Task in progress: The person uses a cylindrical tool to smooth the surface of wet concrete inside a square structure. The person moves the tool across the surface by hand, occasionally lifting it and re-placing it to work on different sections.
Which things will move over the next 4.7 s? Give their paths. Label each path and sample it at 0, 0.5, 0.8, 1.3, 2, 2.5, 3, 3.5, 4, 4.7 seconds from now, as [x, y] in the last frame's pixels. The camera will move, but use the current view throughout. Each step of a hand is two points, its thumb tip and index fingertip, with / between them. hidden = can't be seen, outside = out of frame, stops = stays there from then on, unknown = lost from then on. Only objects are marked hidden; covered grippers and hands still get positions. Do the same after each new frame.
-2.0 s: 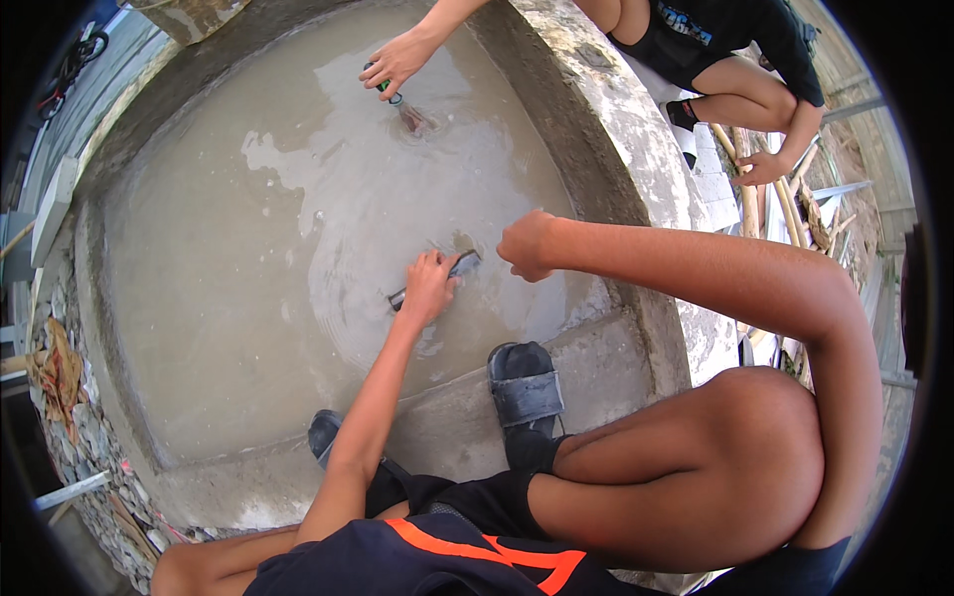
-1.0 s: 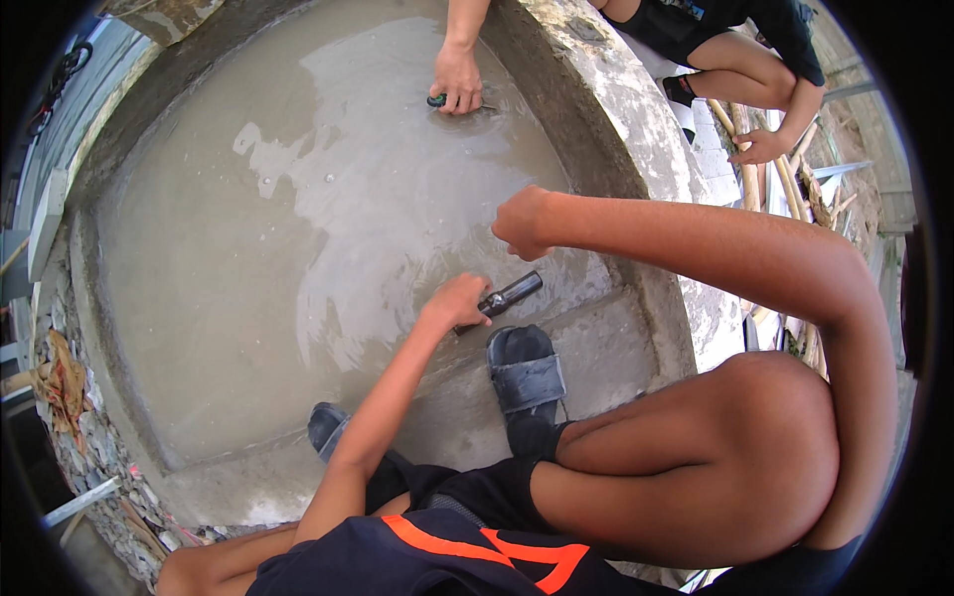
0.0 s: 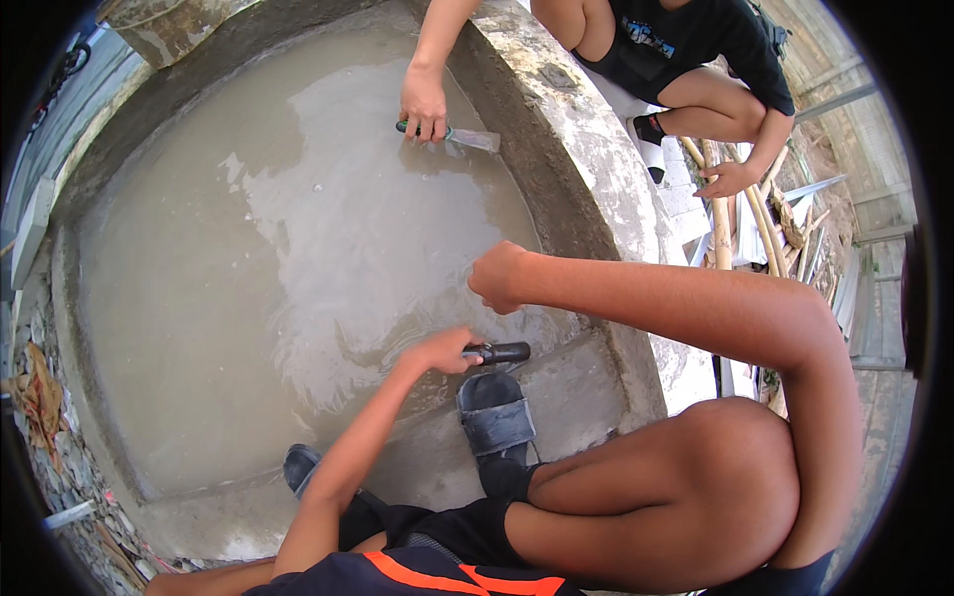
black cylindrical pipe: [480, 355] [501, 340] [524, 335] [464, 329] [518, 330] [528, 323] [538, 326] [538, 314] [536, 311] [563, 304]
left hand: [478, 359]/[481, 342] [504, 336]/[506, 334] [530, 331]/[528, 330] [471, 330]/[463, 322] [527, 335]/[516, 321] [538, 329]/[526, 313] [548, 331]/[536, 307] [550, 321]/[537, 303] [547, 324]/[532, 302] [555, 324]/[549, 305]
right hand: [509, 303]/[499, 294] [509, 300]/[506, 291] [504, 299]/[508, 288] [502, 289]/[494, 285] [497, 298]/[506, 285] [499, 295]/[506, 282] [511, 289]/[505, 285] [492, 282]/[506, 269] [493, 281]/[502, 265] [495, 286]/[504, 275]

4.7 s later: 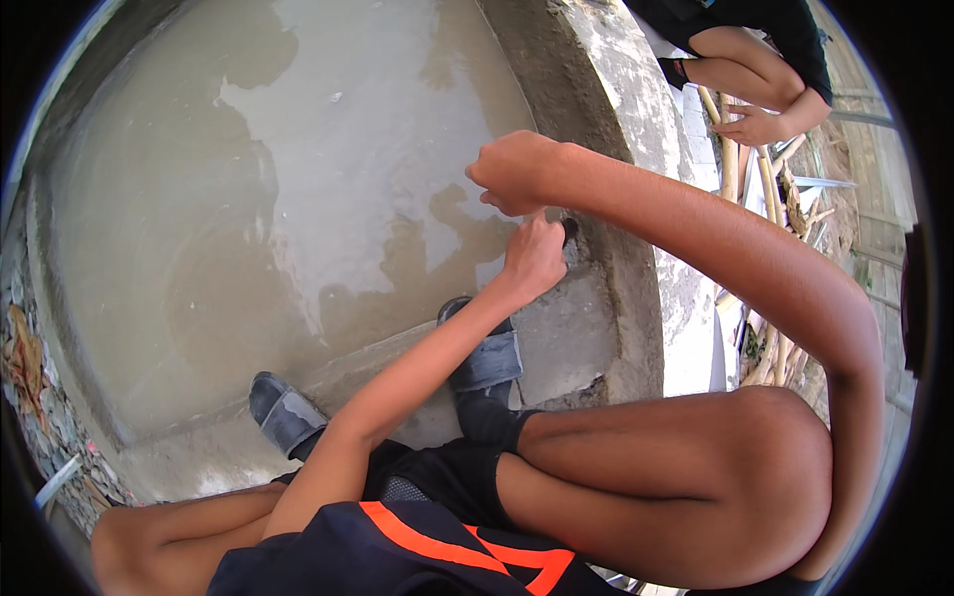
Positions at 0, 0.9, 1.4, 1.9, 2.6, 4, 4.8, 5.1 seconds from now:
black cylindrical pipe: [565, 231] [559, 225] [556, 221] [550, 227] [440, 205] [361, 251] [353, 209] [346, 194]
left hand: [554, 252]/[549, 230] [543, 247]/[544, 235] [549, 234]/[552, 213] [555, 236]/[550, 216] [436, 193]/[420, 196] [367, 263]/[348, 264] [342, 171]/[321, 173] [368, 183]/[348, 161]
right hand: [493, 200]/[504, 190] [453, 187]/[454, 173] [450, 184]/[452, 172] [461, 189]/[463, 176] [455, 176]/[435, 161] [449, 192]/[450, 179] [459, 191]/[465, 181] [463, 190]/[469, 180]

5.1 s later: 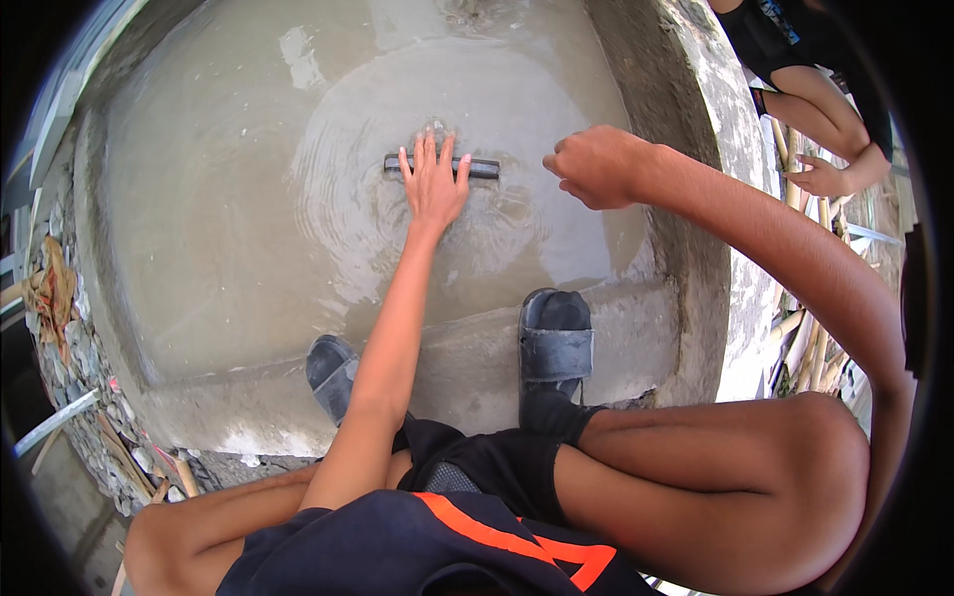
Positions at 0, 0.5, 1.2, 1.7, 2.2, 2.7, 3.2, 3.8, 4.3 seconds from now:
black cylindrical pipe: [441, 167] [456, 183] [460, 181] [445, 154] [441, 146] [456, 162] [457, 176] [465, 203] [458, 164]
left hand: [466, 160]/[447, 134] [492, 193]/[460, 155] [493, 177]/[461, 144] [476, 134]/[441, 102] [469, 117]/[429, 93] [492, 153]/[457, 123] [494, 192]/[468, 151] [499, 201]/[464, 178] [494, 123]/[442, 91]
right hand: [572, 185]/[577, 176] [574, 191]/[580, 182] [614, 199]/[618, 188] [592, 202]/[598, 189] [596, 188]/[600, 180] [601, 211]/[608, 202] [598, 218]/[606, 210] [589, 217]/[597, 206] [584, 209]/[594, 199]

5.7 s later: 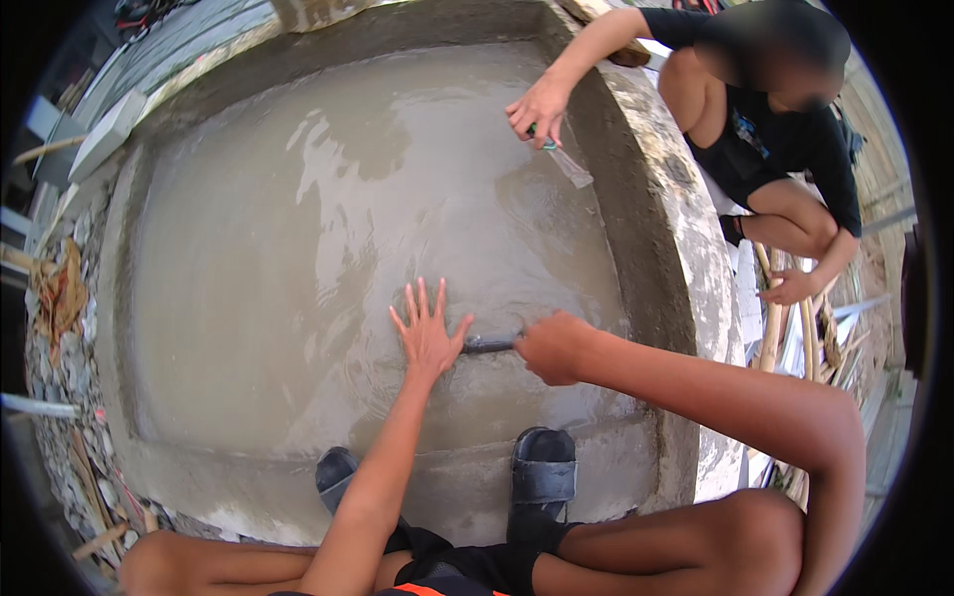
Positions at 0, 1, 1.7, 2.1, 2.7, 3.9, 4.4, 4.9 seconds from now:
black cylindrical pipe: [480, 344] [481, 318] [413, 330] [431, 268] [560, 355] [421, 346] [354, 342] [320, 308]
left hand: [474, 321]/[444, 282] [459, 337]/[455, 319] [379, 348]/[362, 322] [373, 298]/[352, 280] [304, 275]/[297, 233] [391, 372]/[385, 348] [327, 354]/[321, 337] [316, 321]/[294, 302]
right hand: [549, 365]/[544, 358] [531, 341]/[518, 308] [447, 383]/[467, 371] [474, 295]/[501, 283] [589, 349]/[585, 342] [443, 377]/[493, 362] [508, 411]/[508, 377] [549, 333]/[558, 312]

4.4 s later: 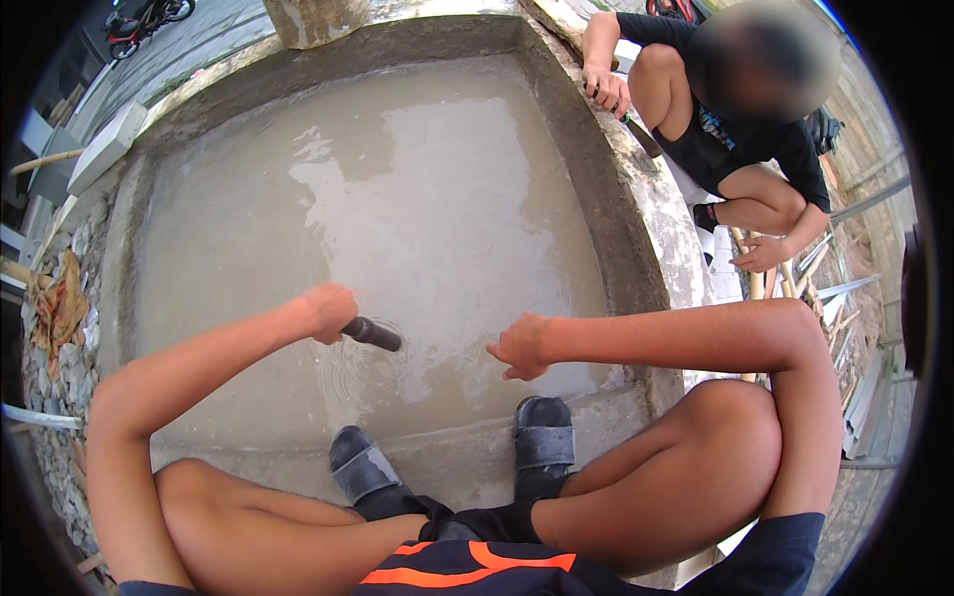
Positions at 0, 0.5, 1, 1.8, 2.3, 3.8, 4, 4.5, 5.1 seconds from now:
black cylindrical pipe: [359, 328] [325, 300] [335, 296] [340, 307] [356, 317] [394, 346] [391, 330] [360, 301] [339, 246]
left hand: [335, 340]/[329, 325] [322, 312]/[301, 296] [328, 308]/[315, 293] [332, 304]/[325, 293] [346, 324]/[352, 305] [382, 353]/[392, 336] [382, 339]/[389, 319] [350, 288]/[338, 272] [329, 242]/[319, 224]
right hand: [505, 380]/[503, 351] [537, 305]/[544, 288] [545, 332]/[557, 319] [542, 343]/[555, 333] [537, 341]/[548, 329] stops

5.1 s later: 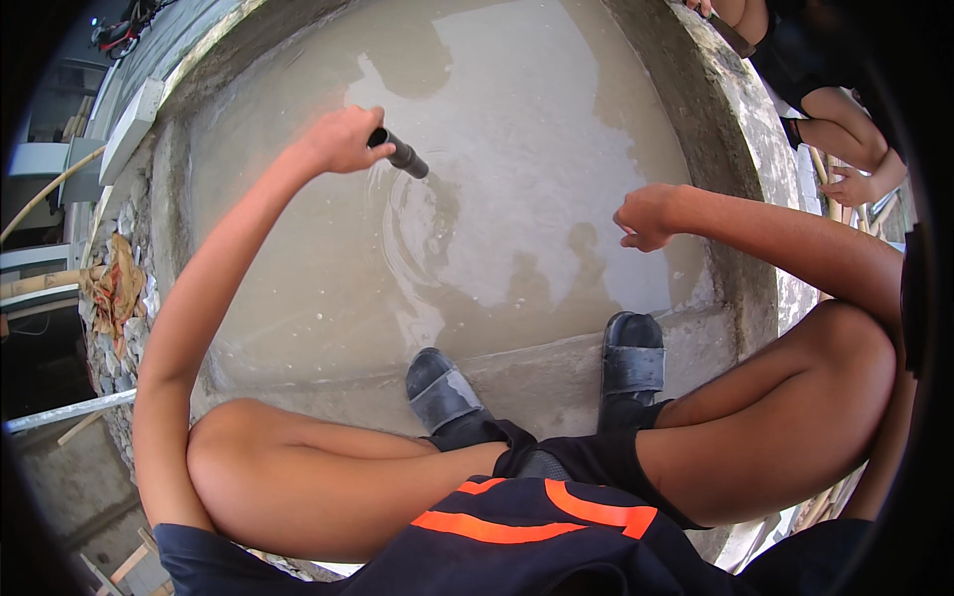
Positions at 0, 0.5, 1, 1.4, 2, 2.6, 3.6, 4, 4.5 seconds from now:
black cylindrical pipe: [400, 153] [406, 174] [411, 191] [392, 193] [397, 197] [407, 214] [418, 232] stops
left hand: [387, 151]/[373, 133] [385, 179]/[378, 160] [397, 207]/[396, 182] [388, 198]/[376, 174] [397, 203]/[379, 179] [403, 224]/[388, 199] [413, 234]/[399, 213] stops

